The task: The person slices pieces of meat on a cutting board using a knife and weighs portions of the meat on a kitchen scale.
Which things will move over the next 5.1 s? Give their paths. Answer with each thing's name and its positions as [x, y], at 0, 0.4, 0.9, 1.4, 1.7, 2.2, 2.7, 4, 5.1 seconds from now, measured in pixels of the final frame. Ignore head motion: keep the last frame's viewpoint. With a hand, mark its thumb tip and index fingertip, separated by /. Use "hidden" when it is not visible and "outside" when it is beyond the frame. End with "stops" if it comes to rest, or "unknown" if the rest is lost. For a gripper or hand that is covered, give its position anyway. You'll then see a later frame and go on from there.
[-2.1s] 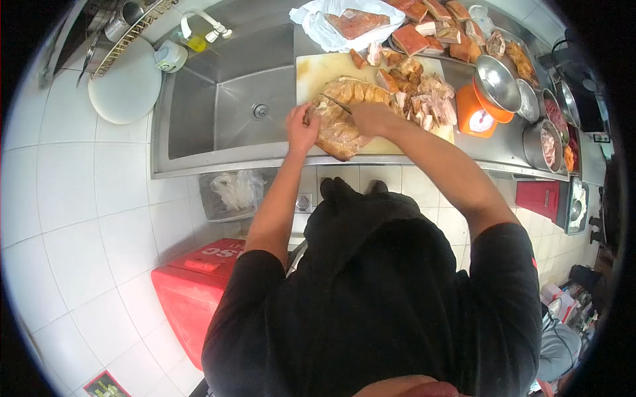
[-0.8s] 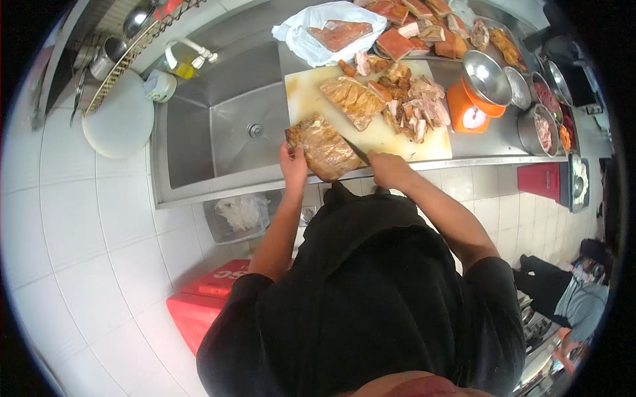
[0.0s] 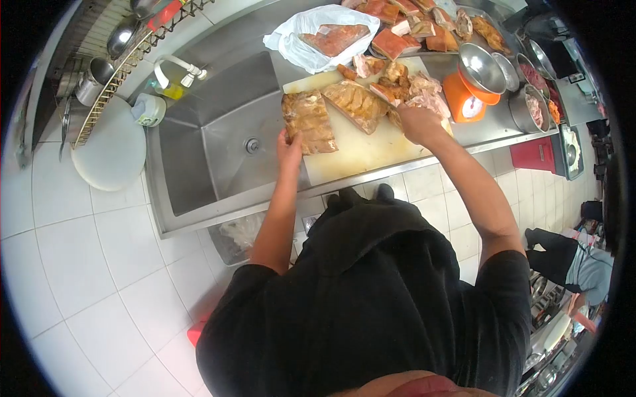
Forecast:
large kitchen knife: [392, 104] [397, 151] [401, 156] [392, 118] [408, 139] [428, 167] [437, 139] [381, 143] [376, 143]
large smoked pork slab: [309, 121] [307, 118] [318, 98] [320, 108] stops
orange-skinned pork portion: [355, 104] [350, 120] [348, 121] [348, 121] [359, 127] [390, 144] [384, 140] [373, 141] [371, 142]
left hand: [300, 131]/[287, 127] [293, 123]/[279, 117] [300, 90]/[289, 82] [330, 136]/[323, 134] [342, 142]/[329, 131] [381, 179]/[386, 167] [380, 173]/[365, 145] [372, 165]/[353, 141] [363, 161]/[344, 140]
right hand: [410, 124]/[407, 114] [422, 174]/[418, 164] [417, 176]/[417, 170] [409, 127]/[405, 119] [423, 148]/[420, 142] [438, 177]/[432, 172] [451, 154]/[452, 150] [409, 163]/[406, 157] [407, 159]/[401, 150]

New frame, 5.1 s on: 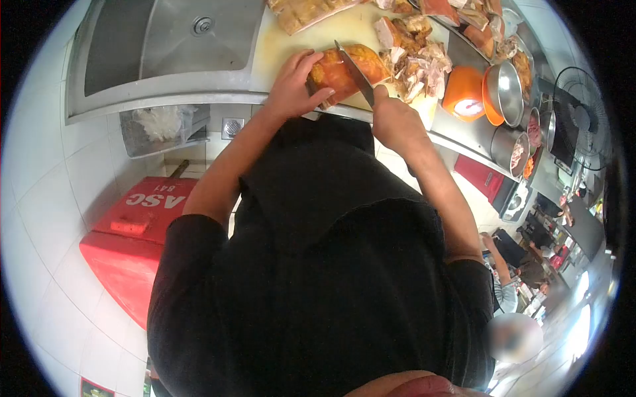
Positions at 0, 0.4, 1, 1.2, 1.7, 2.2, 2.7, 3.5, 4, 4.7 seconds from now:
large kitchen knife: [359, 77] [359, 77] [360, 79] [361, 80] [366, 88] [365, 97] [364, 87] [351, 62] [359, 77] [400, 93]
orange-skinned pork portion: [348, 72] [348, 71] [348, 72] [349, 72] [348, 74] [350, 72] [350, 68] [351, 62] [358, 66] [363, 62]
left hand: [330, 89]/[320, 54] [334, 87]/[324, 51] [330, 87]/[320, 53] [329, 87]/[319, 55] [332, 93]/[322, 58] [342, 102]/[337, 64] [340, 96]/[337, 63] [343, 91]/[335, 57] [344, 94]/[337, 61] [312, 78]/[306, 44]
right hand: [385, 115]/[383, 102] [382, 114]/[382, 106] [381, 116]/[381, 109] [375, 115]/[382, 110] [372, 117]/[381, 114] [381, 130]/[386, 122] [387, 123]/[387, 109] [370, 89]/[371, 80] [379, 107]/[378, 93] [408, 126]/[411, 115]

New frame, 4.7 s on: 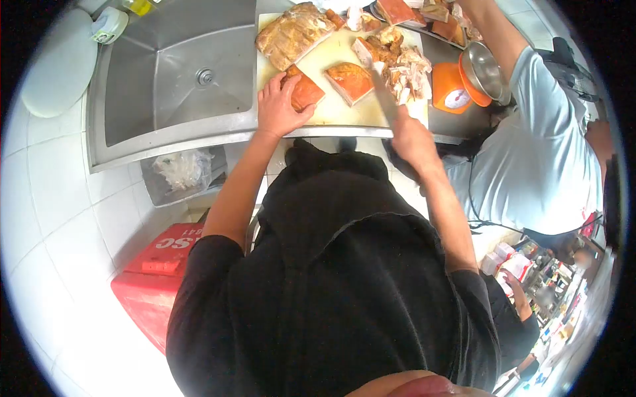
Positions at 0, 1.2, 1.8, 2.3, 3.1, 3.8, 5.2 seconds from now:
large kitchen knife: [387, 101] [408, 129] [432, 134] [477, 158] [482, 181] [478, 172] [402, 110]
orange-skinned pork portion: [349, 82] [351, 88] [353, 95] [439, 69] [479, 71] [481, 70] [354, 87]
square skin-on pork block: [302, 89] [282, 95] stops
left hand: [310, 106]/[298, 78] [368, 94]/[346, 64] [371, 105]/[352, 65] [456, 82]/[445, 41] [483, 82]/[495, 58] [485, 84]/[492, 54] [353, 98]/[345, 70]
right hand: [401, 128]/[402, 118] [416, 149]/[418, 141] [437, 154]/[438, 149] [477, 177]/[478, 174] [479, 197]/[480, 196] [476, 187]/[477, 186] [417, 130]/[416, 124]

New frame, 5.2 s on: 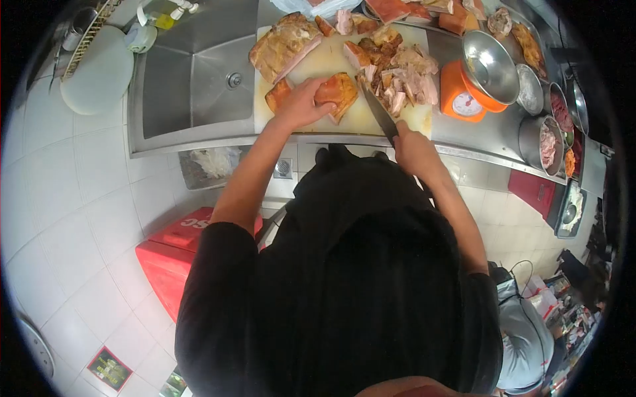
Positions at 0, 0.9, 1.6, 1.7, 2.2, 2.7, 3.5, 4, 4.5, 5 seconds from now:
large kitchen knife: [383, 117] [358, 84] [357, 80] [356, 82] [354, 70] [354, 81] [336, 73] [357, 78] [345, 75] [354, 84]
left hand: [332, 106]/[325, 79] [343, 97]/[331, 76] [331, 99]/[321, 73] [325, 103]/[316, 75] [344, 107]/[331, 77] [346, 104]/[334, 80] stops
right hand: [399, 139]/[401, 133] [378, 93]/[378, 91] [372, 82]/[360, 59] [379, 87]/[375, 83] [367, 79]/[365, 74] [369, 85]/[370, 83] [353, 74]/[359, 71] [364, 81]/[356, 71] [364, 81]/[346, 62] [371, 96]/[373, 96]

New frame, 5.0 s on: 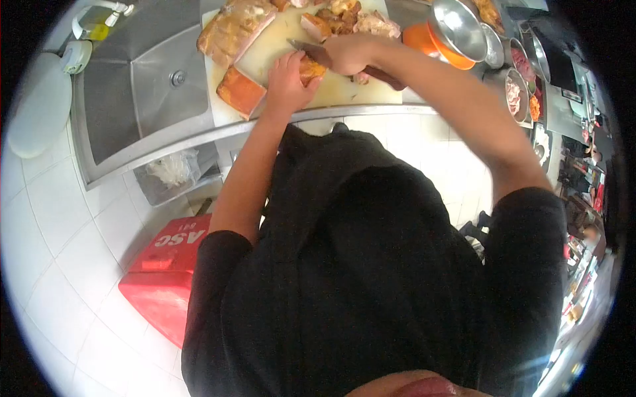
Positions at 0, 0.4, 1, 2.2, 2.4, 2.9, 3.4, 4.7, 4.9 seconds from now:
large kitchen knife: [322, 55] [322, 61] [342, 84] [388, 113] [386, 110] [382, 111] [385, 112] [365, 80] [346, 81]
orange-skinned pork portion: [309, 69] [309, 65] [311, 69] [319, 89] [319, 89] [319, 89] [319, 89] [325, 90] [320, 87]
thin pork slice: hidden hidden [325, 59] [329, 60] [328, 69] [331, 78] [333, 58] hidden hidden
left hand: [318, 79]/[304, 53] [317, 77]/[304, 51] [316, 80]/[302, 53] [326, 71]/[323, 52] [326, 73]/[326, 55] [331, 82]/[333, 68] [330, 58]/[326, 53] [304, 88]/[289, 76] [306, 90]/[289, 77]
right hand: [343, 65]/[343, 65] [345, 78]/[338, 70] [359, 108]/[355, 94] [398, 134]/[400, 128] [396, 131]/[399, 124] [391, 131]/[393, 123] [392, 133]/[395, 126] [374, 103]/[376, 95] [362, 102]/[363, 94]

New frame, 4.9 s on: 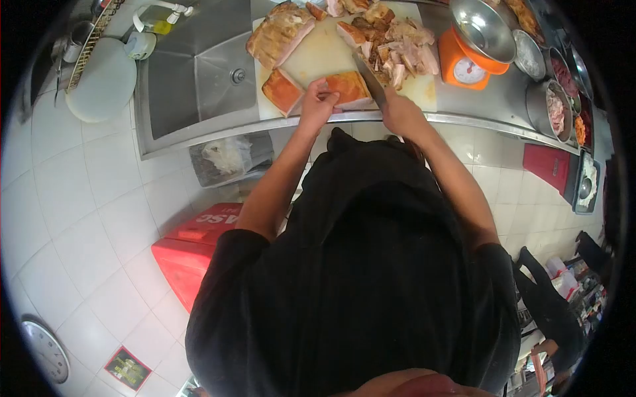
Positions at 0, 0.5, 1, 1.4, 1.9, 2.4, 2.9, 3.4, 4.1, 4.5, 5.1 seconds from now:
large kitchen knife: [374, 84] [376, 79] [374, 82] [369, 78] [364, 72] [365, 75] [376, 85] [430, 88] [478, 157] [495, 175] [498, 165]
orange-skinned pork portion: [347, 88] [343, 85] [346, 83] [343, 83] [348, 82] [351, 82] [358, 86] [354, 85] [516, 36] [508, 51] [511, 50]
left hand: [339, 93]/[326, 80] [345, 95]/[324, 73] [362, 96]/[350, 72] [362, 95]/[351, 72] [362, 94]/[355, 72] [362, 94]/[357, 73] [362, 98]/[357, 72] [346, 83]/[332, 65] [499, 22]/outside [494, 44]/[492, 18] [497, 47]/[495, 19]

